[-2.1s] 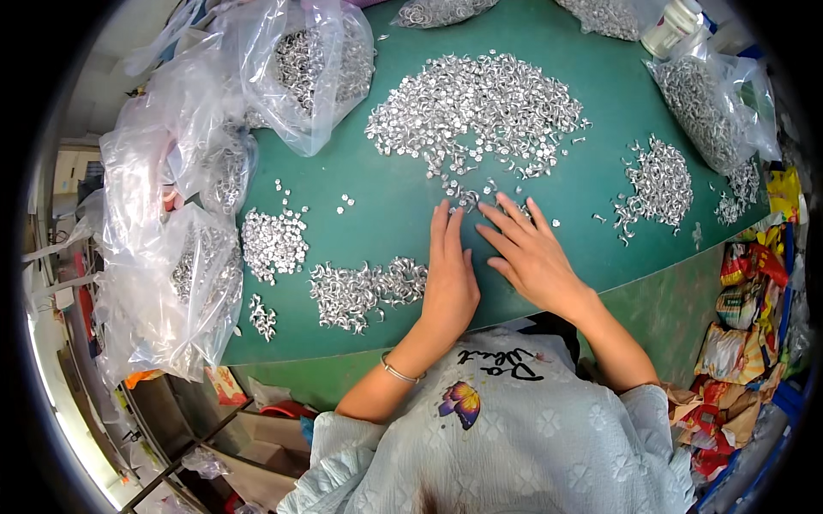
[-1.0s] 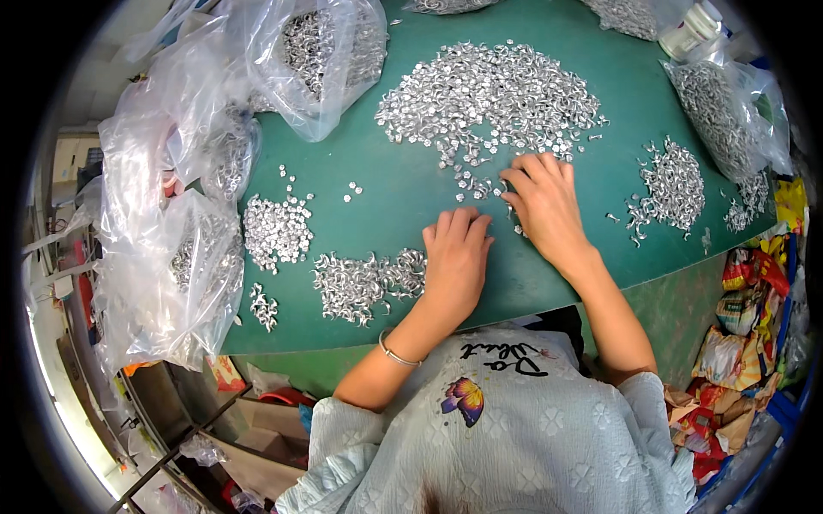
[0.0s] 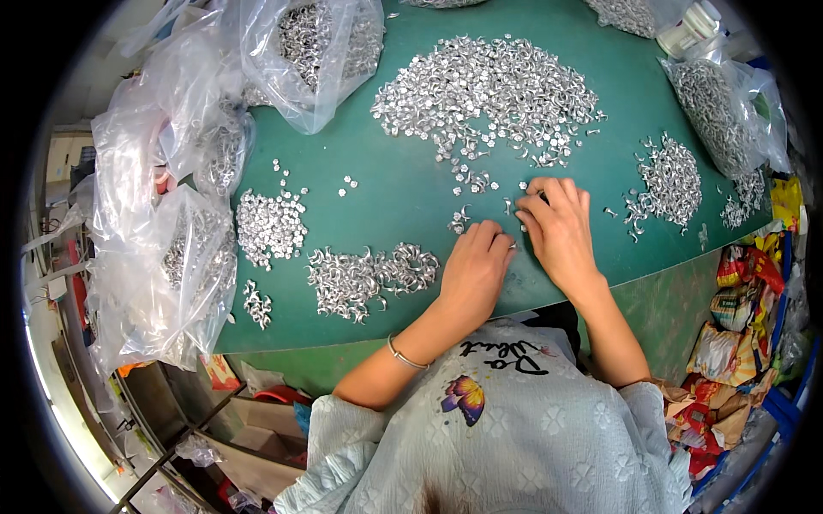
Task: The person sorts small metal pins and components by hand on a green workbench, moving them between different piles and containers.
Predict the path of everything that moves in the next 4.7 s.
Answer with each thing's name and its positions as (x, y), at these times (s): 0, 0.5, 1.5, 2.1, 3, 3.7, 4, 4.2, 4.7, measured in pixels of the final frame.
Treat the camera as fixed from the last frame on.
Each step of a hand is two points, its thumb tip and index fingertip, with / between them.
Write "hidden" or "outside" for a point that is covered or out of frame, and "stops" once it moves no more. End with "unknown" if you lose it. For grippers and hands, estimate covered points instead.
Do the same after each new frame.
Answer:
small bunch of curved silver pins: (534, 209) (551, 220) (549, 244) (515, 266) hidden hidden hidden hidden hidden
left hand: (509, 256)/(507, 240) (505, 244)/(510, 233) (522, 284)/(528, 248) (509, 286)/(514, 238) (527, 247)/(532, 212) (511, 246)/(512, 214) (536, 238)/(543, 210) (539, 232)/(549, 208) (558, 233)/(571, 205)
right hand: (523, 215)/(522, 201) (546, 235)/(548, 223) (553, 255)/(554, 239) (533, 268)/(533, 253) (564, 205)/(571, 196) (582, 208)/(585, 203) (607, 203)/(611, 197) (616, 206)/(622, 197) (588, 232)/(591, 225)

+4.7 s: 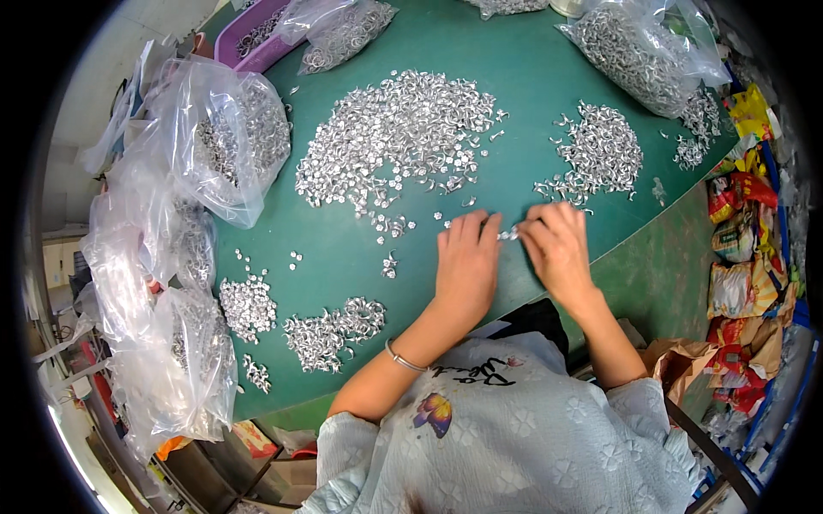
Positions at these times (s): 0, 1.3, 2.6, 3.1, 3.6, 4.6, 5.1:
small bunch of silver flower-shaped pieces: (509, 235) (500, 186) stops
left hand: (495, 245)/(498, 214) (450, 280)/(447, 258) (436, 301)/(415, 284) (398, 302)/(379, 281) (416, 306)/(407, 280) (421, 278)/(407, 247) (423, 262)/(424, 239)
right hand: (526, 233)/(526, 226) (477, 250)/(475, 242) (417, 266)/(403, 257) (414, 264)/(409, 257) (412, 267)/(404, 247) (464, 255)/(447, 225) (470, 229)/(460, 210)

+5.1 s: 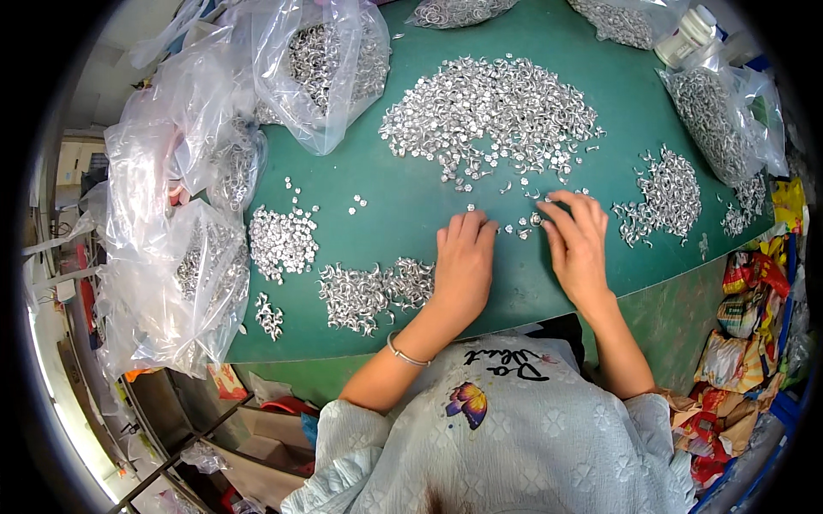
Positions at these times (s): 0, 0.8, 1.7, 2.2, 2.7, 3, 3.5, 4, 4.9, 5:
left hand: (487, 244)/(495, 222) (496, 268)/(498, 242) (495, 272)/(504, 249) (505, 272)/(509, 252) (500, 282)/(507, 247) (489, 275)/(494, 260) (471, 284)/(473, 271) (462, 288)/(458, 265) (439, 277)/(436, 261) (441, 276)/(438, 257)
right hand: (544, 226)/(541, 205) (530, 246)/(533, 237) (565, 259)/(572, 254) (571, 246)/(580, 234) (538, 251)/(541, 240) (537, 222)/(536, 210) (550, 212)/(553, 203) (560, 212)/(557, 204) (552, 226)/(555, 218) (510, 258)/(512, 247)

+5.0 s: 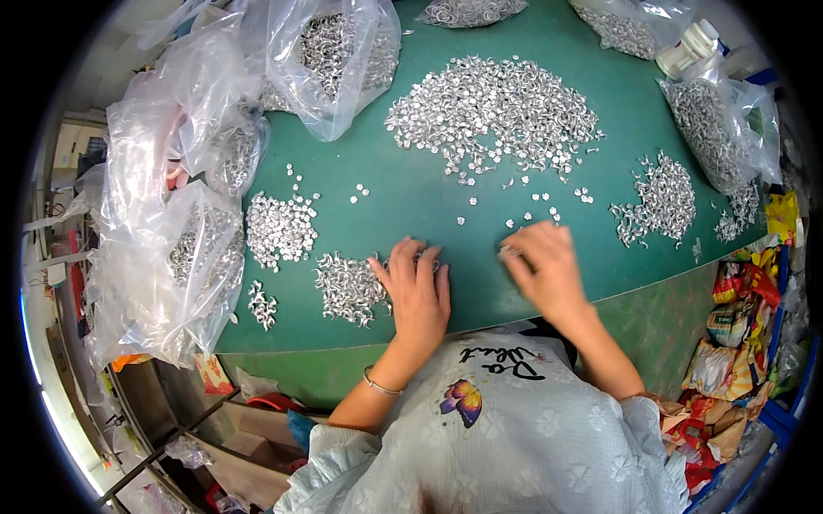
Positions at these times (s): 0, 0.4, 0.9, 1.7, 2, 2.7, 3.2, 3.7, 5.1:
small bunch of mixed silver components: hidden (547, 148) (541, 152) (512, 210) (507, 216) (512, 229) (525, 222) stops
left hand: (439, 270)/(438, 250) (475, 276)/(479, 258) (463, 251)/(469, 213) (434, 274)/(439, 259) (468, 231)/(486, 192) (483, 253)/(491, 228) (477, 216)/(477, 200) (486, 216)/(487, 201) (516, 199)/(515, 189)
right hand: (509, 254)/(512, 243) (504, 190)/(505, 181) (518, 186)/(530, 150) (519, 265)/(514, 232) (526, 247)/(520, 228) (540, 214)/(535, 199) (534, 214)/(530, 206) (549, 214)/(547, 206) (567, 240)/(570, 230)

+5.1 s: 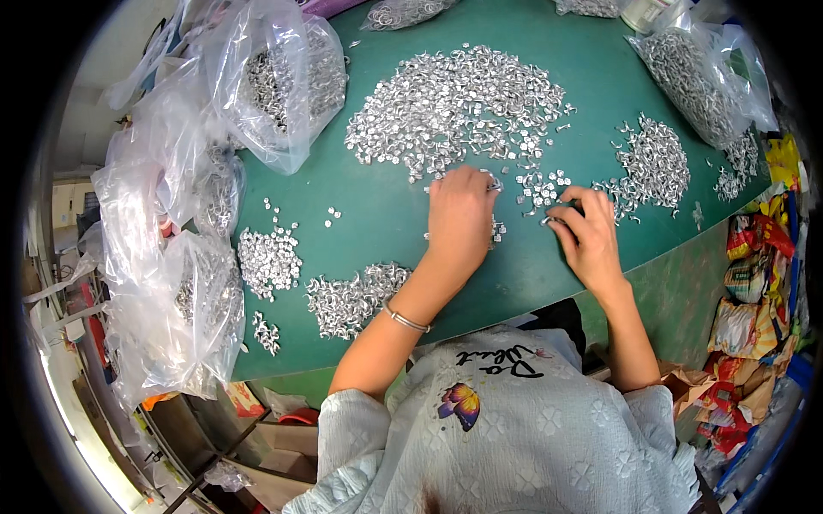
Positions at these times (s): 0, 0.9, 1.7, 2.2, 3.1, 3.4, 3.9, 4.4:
left hand: (491, 194)/(488, 183) (549, 249)/(554, 222) (518, 215)/(523, 195) (514, 237)/(520, 209) (496, 232)/(497, 215) (495, 242)/(498, 220) (487, 247)/(488, 221) (479, 254)/(479, 227)
right hand: (552, 227)/(554, 217) (580, 234)/(590, 217) (554, 198)/(555, 177) (548, 197)/(543, 185) (556, 241)/(553, 232) (559, 237)/(566, 220) (589, 239)/(595, 227) (564, 249)/(567, 242)

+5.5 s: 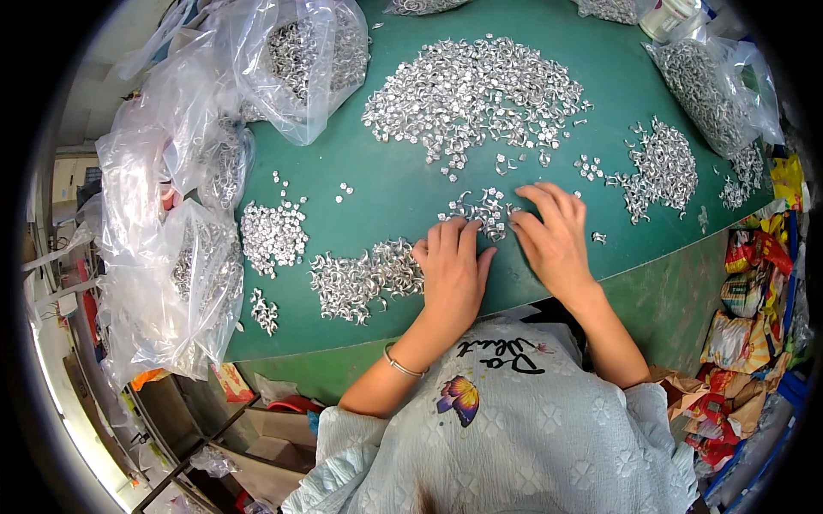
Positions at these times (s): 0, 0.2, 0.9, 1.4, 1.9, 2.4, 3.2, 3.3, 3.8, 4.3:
left hand: (485, 251)/(478, 224) (483, 252)/(480, 231) (494, 267)/(502, 242) (500, 274)/(508, 235) (474, 267)/(482, 237) (491, 279)/(495, 261) (532, 268)/(543, 246) (530, 269)/(542, 248) (519, 264)/(523, 233) (506, 271)/(516, 237)
right hand: (519, 226)/(517, 213) (552, 235)/(555, 227) (522, 262)/(525, 240) (548, 257)/(557, 229) (526, 264)/(531, 243) (574, 225)/(581, 209) (598, 238)/(606, 224) (588, 249)/(596, 235) (604, 250)/(613, 238) (548, 267)/(554, 245)

